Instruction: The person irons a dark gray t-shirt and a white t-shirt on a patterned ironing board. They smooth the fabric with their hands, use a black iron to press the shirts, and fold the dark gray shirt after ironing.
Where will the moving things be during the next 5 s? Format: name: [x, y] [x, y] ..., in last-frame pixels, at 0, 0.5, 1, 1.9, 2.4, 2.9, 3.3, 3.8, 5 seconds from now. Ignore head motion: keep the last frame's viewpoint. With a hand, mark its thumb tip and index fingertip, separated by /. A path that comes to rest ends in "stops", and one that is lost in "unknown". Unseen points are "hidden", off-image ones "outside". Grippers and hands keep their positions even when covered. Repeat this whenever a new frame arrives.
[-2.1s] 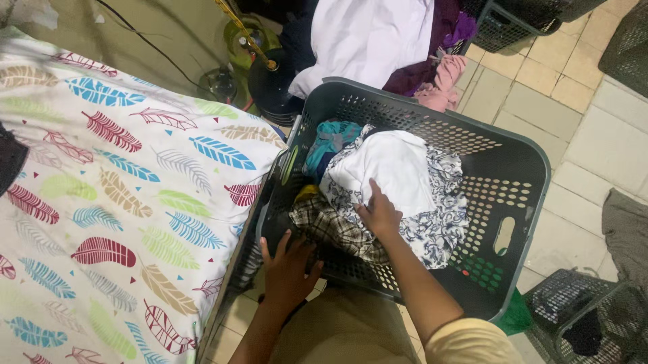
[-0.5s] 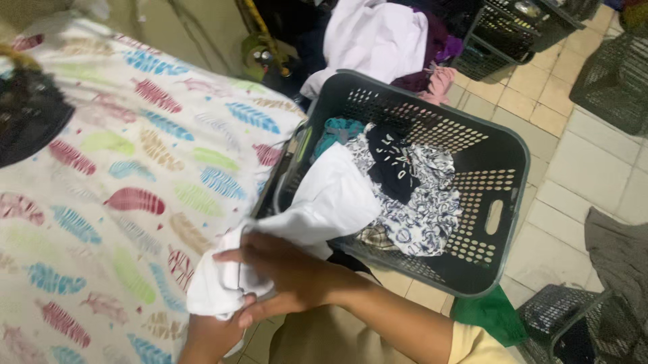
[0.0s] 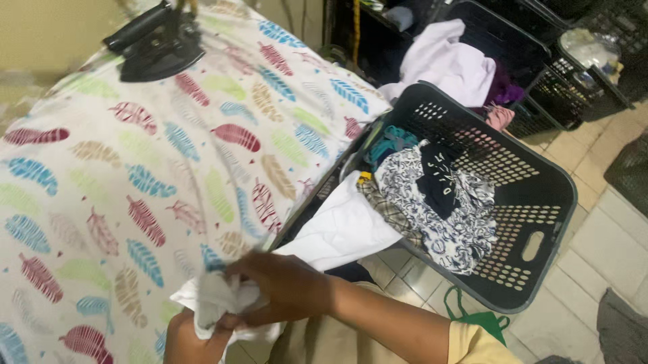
white t-shirt: [304, 248] [156, 348] outside outside outside outside outside [68, 348] [142, 287]
left hand: [229, 311]/[223, 297] outside outside outside outside outside outside outside [134, 303]/[84, 299]
right hand: [238, 328]/[230, 276] [305, 263]/[292, 249] [263, 290]/[262, 271] outside outside outside/[155, 356] [231, 291]/[278, 247] [65, 124]/[100, 96] [177, 193]/[163, 167]

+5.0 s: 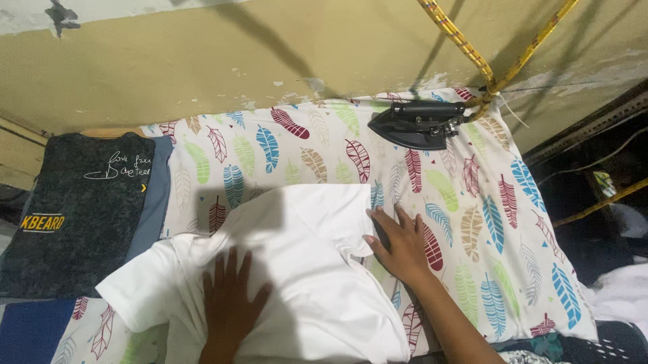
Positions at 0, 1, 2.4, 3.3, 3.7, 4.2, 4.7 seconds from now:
white t-shirt: [289, 283] [294, 269] [289, 261] stops
black iron: [415, 125] [415, 125] [415, 125] [415, 125] [409, 119] [381, 154] [347, 172]
left hand: [269, 284]/[246, 252] [305, 208]/[296, 184] [272, 183]/[265, 174] [297, 198]/[290, 175] [302, 196]/[294, 172] [297, 194]/[292, 173] [284, 207]/[280, 183]
right hand: [365, 239]/[371, 212] [328, 202]/[342, 176] [353, 157]/[355, 152] [330, 200]/[344, 169] [402, 104]/[413, 91] [380, 139]/[388, 132] [325, 166]/[343, 159]

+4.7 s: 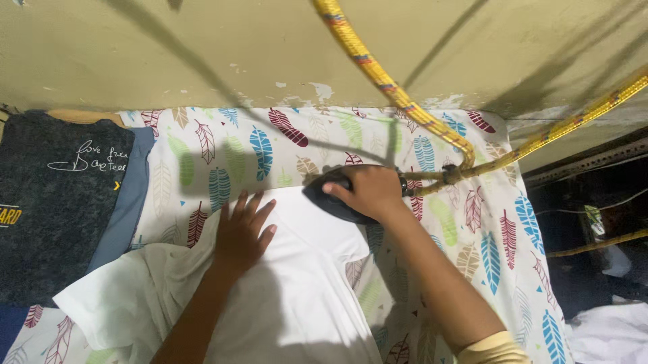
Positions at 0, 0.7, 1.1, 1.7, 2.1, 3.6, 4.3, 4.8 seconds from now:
white t-shirt: [273, 288] [264, 296] [257, 302] stops
black iron: [346, 195] [323, 216] [314, 217] [296, 205] [331, 238] [337, 256] [343, 205] [344, 242]
left hand: [274, 227]/[272, 201] [258, 217]/[255, 200] [251, 214]/[250, 202] [255, 214]/[252, 194] [263, 220]/[259, 199] stops
right hand: [323, 192]/[344, 184] [294, 205]/[321, 196] [291, 216]/[311, 195] [269, 194]/[296, 181] [313, 252]/[328, 225] [321, 278]/[335, 247] [321, 181]/[348, 178] [325, 254]/[338, 226]

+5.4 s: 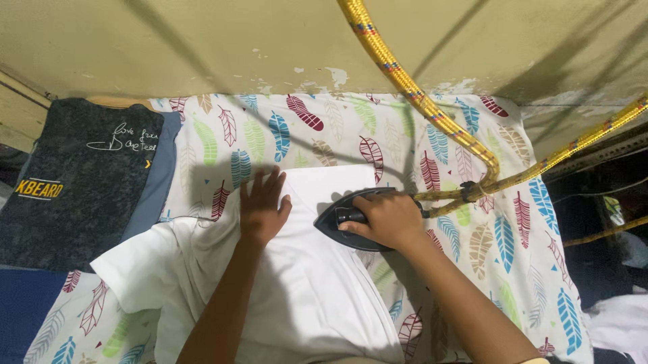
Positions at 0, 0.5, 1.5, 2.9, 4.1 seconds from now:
white t-shirt: [281, 273] [277, 275] [272, 278] [264, 278] [273, 277]
black iron: [360, 219] [335, 206] [315, 197] [313, 195] [333, 215]
left hand: [286, 196]/[281, 174] [278, 197]/[269, 174] [269, 198]/[264, 174] [266, 198]/[264, 174] [265, 197]/[268, 183]
right hand: [342, 229]/[358, 205] [307, 197]/[332, 187] [287, 192]/[306, 174] [288, 194]/[301, 172] [310, 225]/[324, 204]

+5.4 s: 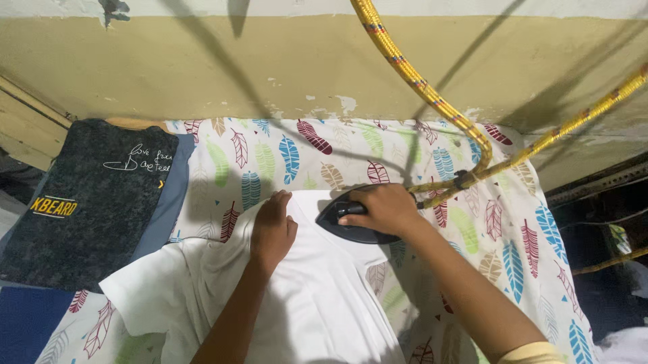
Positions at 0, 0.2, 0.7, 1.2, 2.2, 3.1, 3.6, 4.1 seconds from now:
white t-shirt: [286, 293] [284, 294] [281, 293] [287, 290] [292, 290] [293, 292] [291, 271] [277, 268]
black iron: [361, 215] [341, 216] [328, 209] [355, 243] [380, 197] [381, 200] [382, 235] [359, 226]
left hand: [288, 217]/[286, 195] [286, 216]/[281, 192] [281, 211]/[276, 189] [295, 210]/[292, 192] [305, 205]/[302, 192] [302, 272]/[299, 246] [303, 250]/[301, 237] [291, 233]/[285, 212]
right hand: [341, 225]/[353, 203] [316, 217]/[335, 197] [300, 202]/[318, 187] [337, 267]/[348, 242] [358, 177]/[377, 172] [360, 181]/[380, 174] [359, 236]/[370, 215] [329, 209]/[352, 197]

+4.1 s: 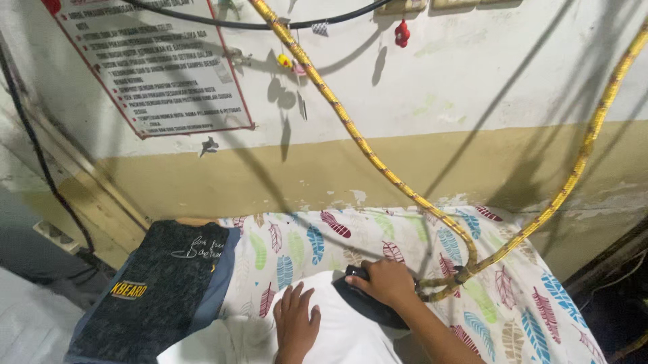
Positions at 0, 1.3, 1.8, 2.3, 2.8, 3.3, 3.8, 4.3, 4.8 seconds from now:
white t-shirt: [304, 342] [308, 336] [306, 325] [315, 327] [317, 334] [320, 328] [318, 334] [311, 348] outside
black iron: [373, 297] [367, 296] [365, 295] [370, 294] [382, 318] [416, 256] stops
left hand: [316, 308]/[311, 288] [307, 312]/[306, 292] [306, 312]/[303, 292] [308, 311]/[305, 291] [308, 312]/[306, 292] [309, 313]/[306, 293] [309, 306]/[302, 286] [309, 305]/[302, 287] outside
right hand: [347, 282]/[366, 273] [341, 282]/[364, 278] [340, 284]/[359, 275] [344, 280]/[361, 270] [365, 317]/[374, 299] [399, 239]/[418, 236] [363, 300]/[367, 280] [348, 329]/[349, 301] [392, 353]/[398, 348]

